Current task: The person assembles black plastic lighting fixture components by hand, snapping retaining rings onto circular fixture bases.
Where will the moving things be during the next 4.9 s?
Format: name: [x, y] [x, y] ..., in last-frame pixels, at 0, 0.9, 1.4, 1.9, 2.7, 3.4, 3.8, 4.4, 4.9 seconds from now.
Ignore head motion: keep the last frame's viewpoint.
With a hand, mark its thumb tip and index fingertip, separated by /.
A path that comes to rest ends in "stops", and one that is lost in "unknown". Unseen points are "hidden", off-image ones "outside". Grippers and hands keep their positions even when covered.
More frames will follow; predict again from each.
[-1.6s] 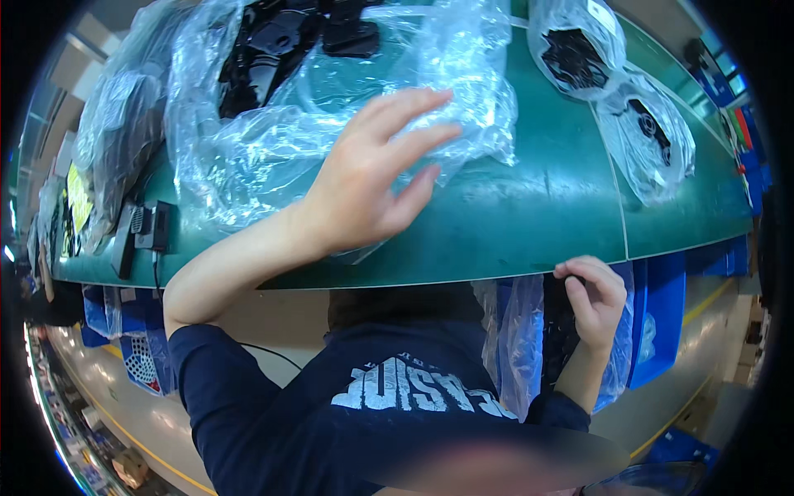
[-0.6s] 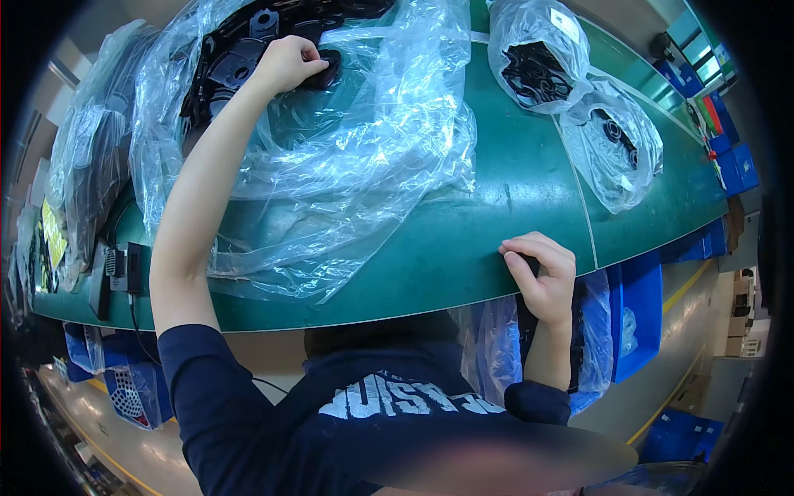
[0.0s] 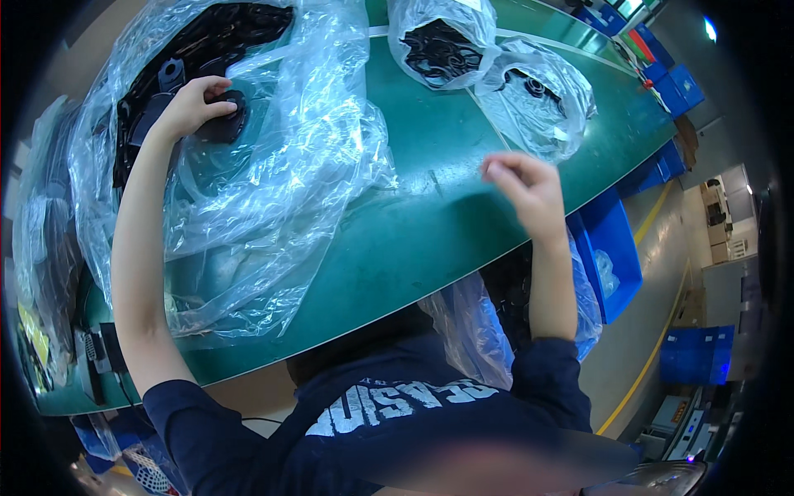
black plastic fixture base with round hole: [223, 118] [317, 232] [315, 238] [300, 247] [331, 243] [358, 246] [351, 240] stops
small black inner ring: hidden [511, 105] [379, 226] [356, 248] [365, 214] [367, 228] [358, 221] stops
black C-shaped retaining ring: hidden hidden hidden hidden hidden hidden hidden [429, 131] [431, 188]
left hand: [231, 105]/[227, 85] [329, 194]/[345, 187] [329, 197]/[342, 194] [316, 182]/[340, 198] [351, 225]/[362, 198] [351, 226]/[361, 209] [347, 222]/[357, 207] stops
right hand: [494, 169]/[487, 163] [521, 98]/[520, 101] [403, 206]/[387, 213] [379, 225]/[359, 231] [384, 202]/[383, 195] [434, 73]/[437, 67] [439, 78]/[440, 76] [445, 140]/[445, 133] [442, 197]/[439, 159]

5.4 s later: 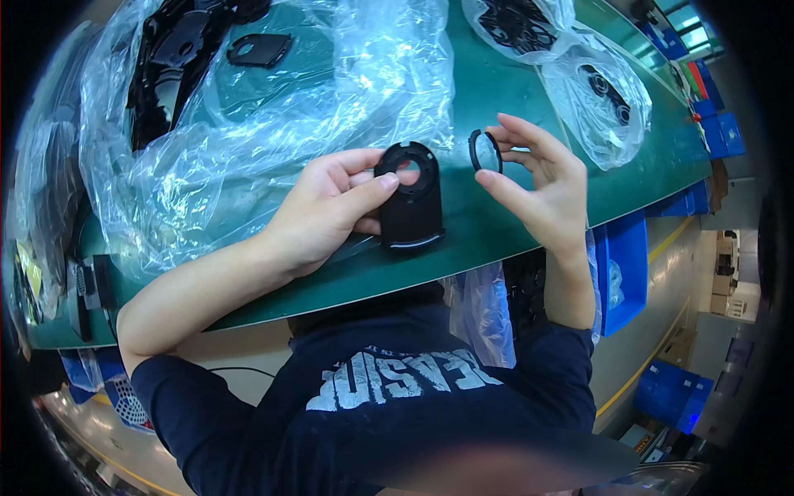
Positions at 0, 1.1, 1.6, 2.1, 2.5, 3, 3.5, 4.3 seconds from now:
black plastic fixture base with round hole: [409, 197] [411, 216] [417, 227] [419, 203] [414, 207] [412, 208] [421, 224] [406, 241]
small black inner ring: [408, 171] hidden hidden [422, 177] [416, 189] [414, 188] [417, 201] hidden
black C-shaped retaining ring: [485, 154] [417, 173] [426, 193] [421, 177] [416, 189] [414, 188] [416, 196] [408, 206]
left hand: [397, 174]/[409, 164] [406, 195]/[426, 181] [408, 211]/[421, 201] [404, 192]/[416, 176] [407, 217]/[418, 189] [406, 215]/[414, 185] [410, 212]/[422, 165] [403, 207]/[415, 199]
right hand: [480, 176]/[495, 120] [429, 182]/[428, 143] [423, 195]/[420, 185] [439, 204]/[448, 145] [429, 211]/[450, 178] [425, 209]/[442, 155] [445, 203]/[452, 187] [427, 207]/[420, 197]

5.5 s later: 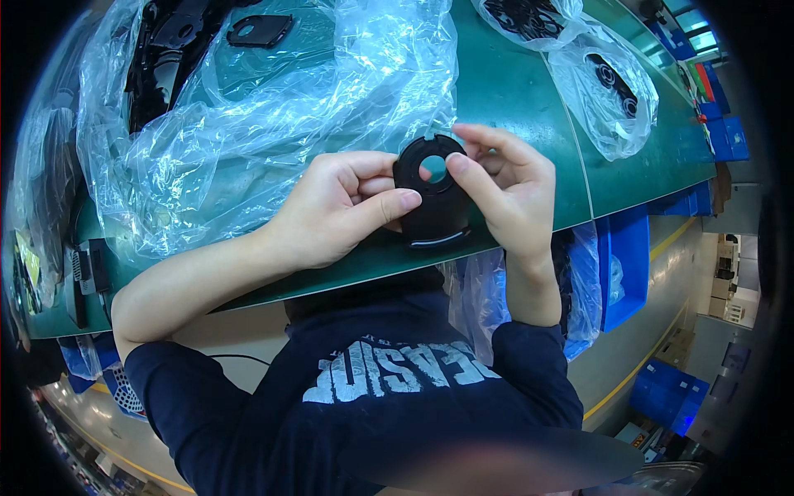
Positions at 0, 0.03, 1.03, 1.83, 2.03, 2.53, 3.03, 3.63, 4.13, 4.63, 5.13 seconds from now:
black plastic fixture base with round hole: [433, 193] [433, 194] [509, 275] hidden hidden hidden hidden hidden hidden hidden hidden
black plastic fixture base with round hole: [261, 31] [261, 31] [261, 31] [261, 31] [259, 30] [277, 35] [295, 25] [331, 50] [427, 169] [418, 184] [416, 183]
small black inner ring: hidden hidden hidden hidden hidden hidden hidden hidden [434, 144] [424, 152] [419, 157]
left hand: [415, 199]/[426, 181] [414, 198]/[425, 179] [395, 229]/[420, 218] [357, 116]/[384, 85] [266, 26]/[249, 16] [288, 36]/[261, 13] [294, 22]/outside [294, 13]/[319, 16] [405, 134]/[425, 120] [412, 155]/[431, 134] [407, 151]/[422, 140]
right hand: [450, 164]/[455, 132] [447, 168]/[451, 136] [517, 281]/[511, 272] [517, 292]/[529, 289] [514, 272]/[527, 266] [516, 294]/[512, 271] [591, 84]/[593, 77] [585, 73]/[590, 78] [461, 177]/[461, 149] [452, 150]/[453, 116] [509, 21]/[511, 13]

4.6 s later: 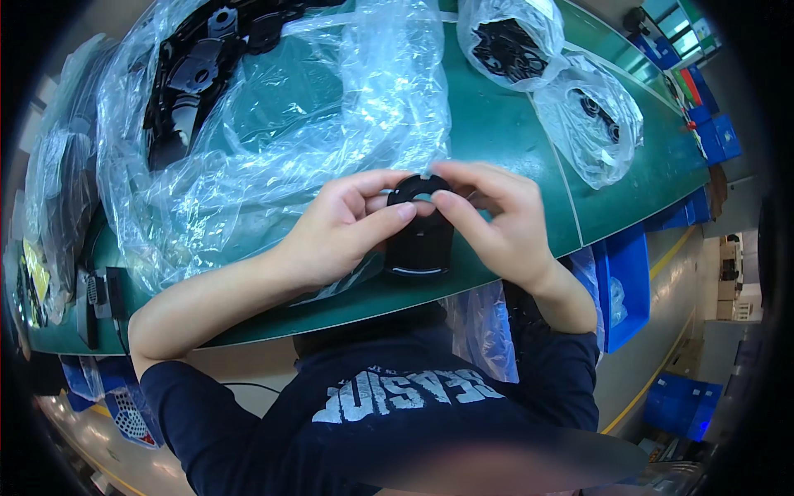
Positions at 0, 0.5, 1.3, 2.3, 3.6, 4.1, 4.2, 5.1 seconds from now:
black plastic fixture base with round hole: [418, 228] [416, 227] [413, 231] [414, 229] [424, 241] [427, 255] [426, 255] [426, 228]
black C-shaped retaining ring: hidden hidden [504, 83] [467, 194] [428, 205] [434, 228] [433, 228] [427, 209]
left hand: [412, 205]/[428, 184] [408, 200]/[421, 188] [410, 204]/[422, 195] [406, 200]/[416, 190] [417, 223]/[433, 214] [419, 232]/[430, 223] [418, 233]/[430, 226] [417, 237]/[424, 206]
right hand: [446, 198]/[445, 168] [496, 65]/[497, 56] [516, 84]/[515, 72] [468, 210]/[473, 160] [434, 219]/[435, 177] [430, 216]/[426, 208] [429, 218]/[426, 207] [438, 231]/[446, 176]

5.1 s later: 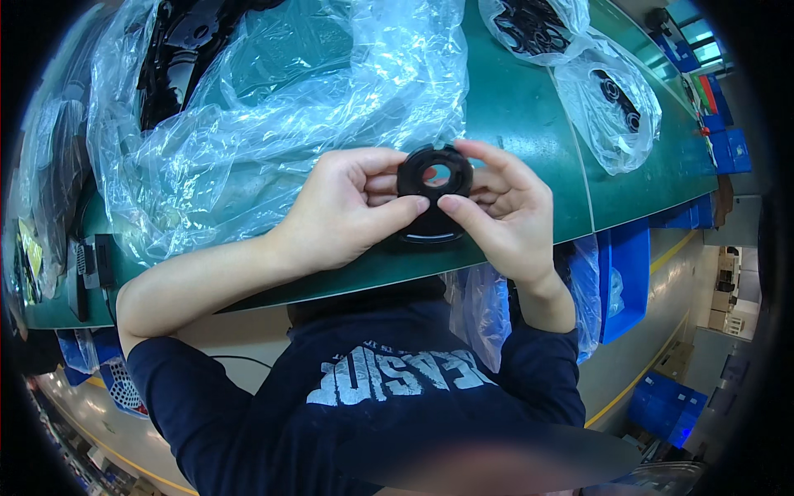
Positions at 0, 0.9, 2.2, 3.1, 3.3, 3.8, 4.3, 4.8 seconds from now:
black plastic fixture base with round hole: [433, 196] [429, 211] [427, 235] [433, 213] [430, 216] [440, 212] [446, 233] [442, 240]
small black inner ring: [435, 175] hidden hidden hidden hidden [434, 191] hidden hidden
black C-shaped retaining ring: [435, 175] [425, 180] [428, 198] [436, 183] [434, 186] [434, 182] [440, 199] [436, 211]
left hand: [423, 205]/[432, 172] [426, 190]/[441, 165] [417, 203]/[430, 192] [423, 211]/[435, 165] [420, 214]/[433, 163] [427, 208]/[440, 165] [424, 204]/[440, 188] [419, 212]/[432, 200]
right hand: [446, 200]/[458, 141] [451, 192]/[456, 178] [439, 207]/[438, 197] [443, 184]/[453, 163] [446, 185]/[455, 165] [461, 187]/[473, 163] [453, 207]/[457, 195] [446, 215]/[444, 206]

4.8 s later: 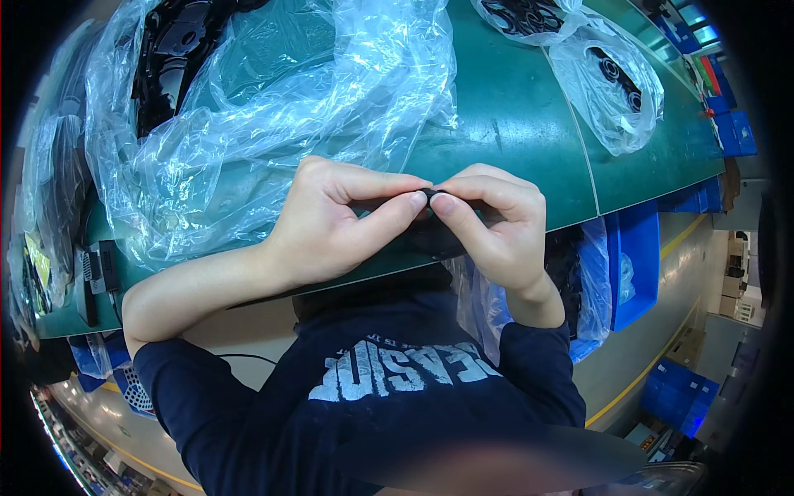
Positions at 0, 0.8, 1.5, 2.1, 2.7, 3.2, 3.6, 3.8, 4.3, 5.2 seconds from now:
black plastic fixture base with round hole: [437, 227] [446, 212] [443, 199] [444, 217] [539, 271] hidden hidden hidden hidden hidden
small black inner ring: hidden [439, 191] [435, 174] [439, 197] hidden hidden hidden hidden hidden hidden
black C-shaped retaining ring: [429, 197] [437, 188] [435, 172] [439, 195] hidden hidden hidden hidden hidden hidden
black plastic fixture base with round hole: hidden hidden hidden hidden hidden hidden outside outside outside [395, 181]
left hand: [411, 199]/[425, 186] [423, 213]/[433, 193] [424, 202]/[436, 171] [421, 187]/[427, 192] [420, 264]/[435, 261] [416, 247]/[432, 239] [425, 234]/[459, 214] [333, 43]/[344, 17] outside [342, 132]/[335, 133]
right hand: [440, 201]/[438, 192] [456, 157]/[447, 156] [445, 174]/[449, 130] [461, 214]/[449, 170] [547, 269]/[548, 261] [525, 270]/[538, 262] [526, 262]/[535, 254] [519, 248]/[523, 239] [502, 262]/[503, 255] [526, 205]/[521, 167]

